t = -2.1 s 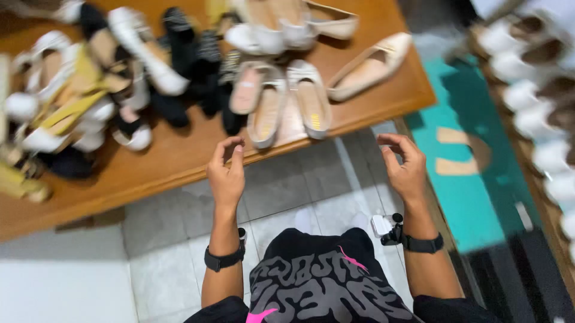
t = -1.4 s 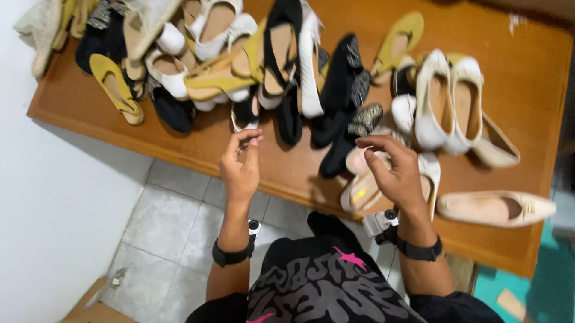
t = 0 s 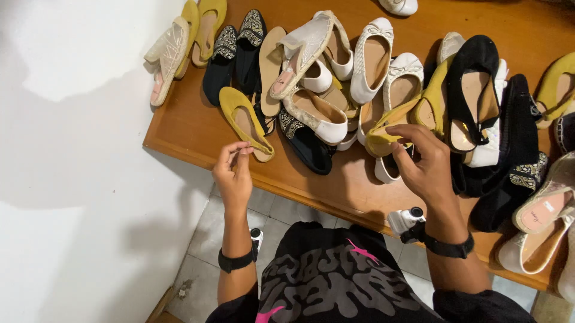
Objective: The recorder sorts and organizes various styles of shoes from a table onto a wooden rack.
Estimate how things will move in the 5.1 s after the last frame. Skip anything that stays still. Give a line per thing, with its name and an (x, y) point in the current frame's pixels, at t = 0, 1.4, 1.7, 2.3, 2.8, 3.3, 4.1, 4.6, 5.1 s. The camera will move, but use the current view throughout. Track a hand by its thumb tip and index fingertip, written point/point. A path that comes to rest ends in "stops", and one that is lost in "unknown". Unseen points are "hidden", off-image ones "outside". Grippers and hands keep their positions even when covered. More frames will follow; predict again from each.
cream ballet flat with white toe and heel: (316, 115) (286, 124) (272, 128) (257, 127) (259, 116) (266, 116) (309, 91) (356, 86) (345, 91)
cream ballet flat with white toe and heel: (314, 76) (314, 76) (306, 82) (298, 90) (296, 98) (315, 112) (404, 82) (405, 97) (390, 98)
beige lace espadrille mule: (301, 54) (301, 54) (301, 54) (287, 65) (287, 59) (343, 70) stops
left hand: (244, 149)/(245, 146) (282, 149)/(277, 133) (259, 155)/(258, 144) (253, 162)/(251, 145) (261, 153)/(254, 137) (271, 150)/(263, 133) (306, 154)/(301, 140) (343, 144)/(342, 136) (345, 127)/(331, 105)
right hand: (396, 144)/(392, 131) (321, 124)/(319, 117) (304, 106)/(311, 80) (309, 99)/(313, 92) (306, 106)/(315, 97) (333, 119)/(343, 112) (411, 128)/(422, 123) (414, 116)/(418, 119) (392, 132)/(413, 106)

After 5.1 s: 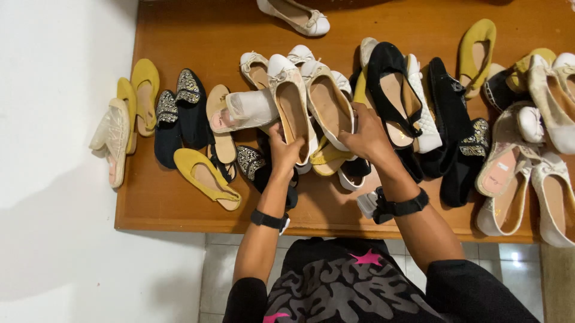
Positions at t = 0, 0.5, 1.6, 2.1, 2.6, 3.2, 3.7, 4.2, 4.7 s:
cream ballet flat with white toe and heel: (291, 108) (282, 102) (286, 101) (240, 117) (256, 121) (259, 127) (262, 130) (262, 127) (261, 125)
cream ballet flat with white toe and heel: (328, 105) (337, 89) (334, 86) (363, 94) (357, 95) (408, 72) (405, 76) (380, 77) (368, 84)
left hand: (303, 139)/(285, 123) (285, 129)/(274, 116) (288, 127)/(279, 112) (243, 136)/(241, 127) (254, 141)/(252, 132) (259, 145)/(257, 136) (263, 146)/(263, 140) (264, 147)/(255, 138) (256, 144)/(233, 133)
right hand: (341, 133)/(353, 105) (369, 136)/(371, 111) (357, 139)/(359, 107) (384, 132)/(392, 107) (380, 121)/(388, 102) (422, 119)/(434, 102) (420, 123)/(434, 105) (402, 111)/(412, 95) (393, 112)/(401, 97)

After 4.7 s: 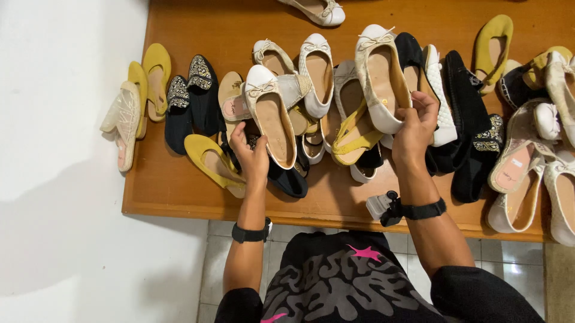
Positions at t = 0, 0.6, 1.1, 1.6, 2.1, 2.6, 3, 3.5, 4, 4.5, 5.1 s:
cream ballet flat with white toe and heel: (270, 117) (266, 113) (253, 96) (249, 99) (258, 107) (254, 106) (255, 105) (255, 104) (253, 103) (254, 103) (260, 112)
cream ballet flat with white toe and heel: (384, 79) (319, 104) (283, 115) (281, 121) (303, 119) (297, 125) (295, 127) (291, 120) (289, 117) (292, 118) (266, 120)
white quilted ballet flat with bow: (348, 92) (348, 92) (348, 92) (348, 92) (348, 92) (349, 104) (349, 96) (338, 99) (326, 104) (328, 109) (398, 77)
mustard yellow slingback flat: (357, 135) (354, 131) (353, 129) (358, 106) (389, 113) (385, 140) stops
mustard yellow slingback flat: (391, 94) (391, 94) (391, 94) (382, 88) (387, 73) (383, 70) stops
black slingback flat: (418, 82) (418, 82) (418, 82) (418, 82) (424, 69) stops
left hand: (264, 135)/(242, 123) (318, 130)/(316, 117) (284, 136)/(284, 127) (283, 141)/(284, 137) (301, 139)/(302, 133) (298, 145)/(297, 137) (294, 148)/(293, 136) (291, 146)/(291, 133) (290, 143)/(289, 130) (288, 143)/(289, 128) (260, 142)/(260, 130)
right hand: (406, 109)/(416, 94) (350, 139)/(355, 116) (328, 163)/(332, 131) (346, 145)/(341, 134) (381, 161)/(372, 150) (357, 152)/(355, 128) (353, 148)/(356, 137) (348, 159)/(348, 157) (337, 165)/(337, 162) (334, 166)/(337, 163) (380, 139)/(389, 137)

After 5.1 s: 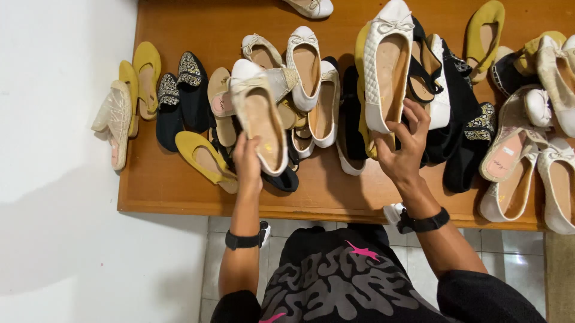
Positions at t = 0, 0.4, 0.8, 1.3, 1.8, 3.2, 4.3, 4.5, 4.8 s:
cream ballet flat with white toe and heel: (259, 117) (334, 105) (368, 115) stops
white quilted ballet flat with bow: (388, 67) (397, 64) (442, 43) (438, 42) (418, 61) (407, 54) (409, 68) (399, 73) (389, 74)
white quilted ballet flat with bow: (304, 68) (304, 68) (304, 68) (307, 69) (310, 75) (325, 79) (325, 85) stops
left hand: (254, 139)/(254, 127) (318, 119)/(310, 109) (329, 107)/(327, 104) (309, 96)/(291, 100) (316, 100)/(315, 101) (343, 132)/(325, 112) (336, 146)/(330, 115) (332, 147)/(326, 115) (333, 142)/(325, 113)
right hand: (374, 132)/(383, 129) (384, 132)/(392, 128) (416, 124)/(425, 118) (414, 123)/(416, 115) (395, 126)/(397, 117) (387, 127)/(399, 85) (374, 137)/(398, 95) (367, 139)/(393, 99) (358, 139)/(390, 102)

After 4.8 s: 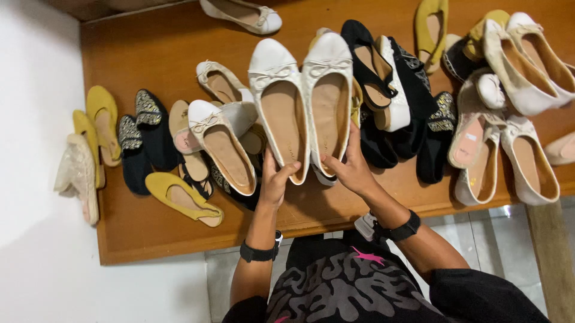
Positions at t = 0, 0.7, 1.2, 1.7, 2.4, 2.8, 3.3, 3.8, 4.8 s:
white quilted ballet flat with bow: (279, 109) (277, 103) (267, 102) (280, 93) (274, 61) (280, 60) (276, 99) (257, 98) (350, 112)
white quilted ballet flat with bow: (396, 87) (396, 87) (392, 85) (407, 89) (299, 114) (292, 124) (357, 88) (344, 100) (401, 114)
left hand: (297, 165)/(286, 135) (287, 145)/(284, 127) (271, 131)/(267, 125) (282, 127)/(261, 106) (306, 138)/(300, 119) (293, 143)/(288, 122) (275, 130)/(255, 118) (262, 148)/(255, 132) (346, 170)/(339, 145)
right hand: (321, 157)/(344, 116) (340, 119)/(344, 110) (377, 130)/(411, 101) (396, 124)/(422, 110) (325, 180)/(318, 169) (311, 190)/(324, 140) (369, 153)/(382, 128) (353, 162)/(379, 124) (375, 187)/(412, 143)

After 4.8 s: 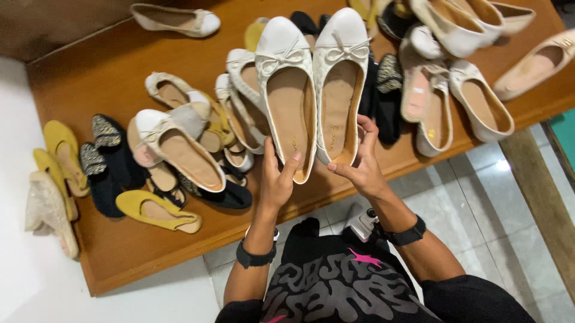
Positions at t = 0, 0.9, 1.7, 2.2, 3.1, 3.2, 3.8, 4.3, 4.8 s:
white quilted ballet flat with bow: (287, 97) outside outside outside outside outside outside outside outside
white quilted ballet flat with bow: (341, 90) outside outside outside outside outside outside outside outside
left hand: (297, 154)/(286, 132) outside outside outside outside outside outside outside outside
right hand: (328, 165)/(356, 116) outside outside outside outside outside outside outside outside

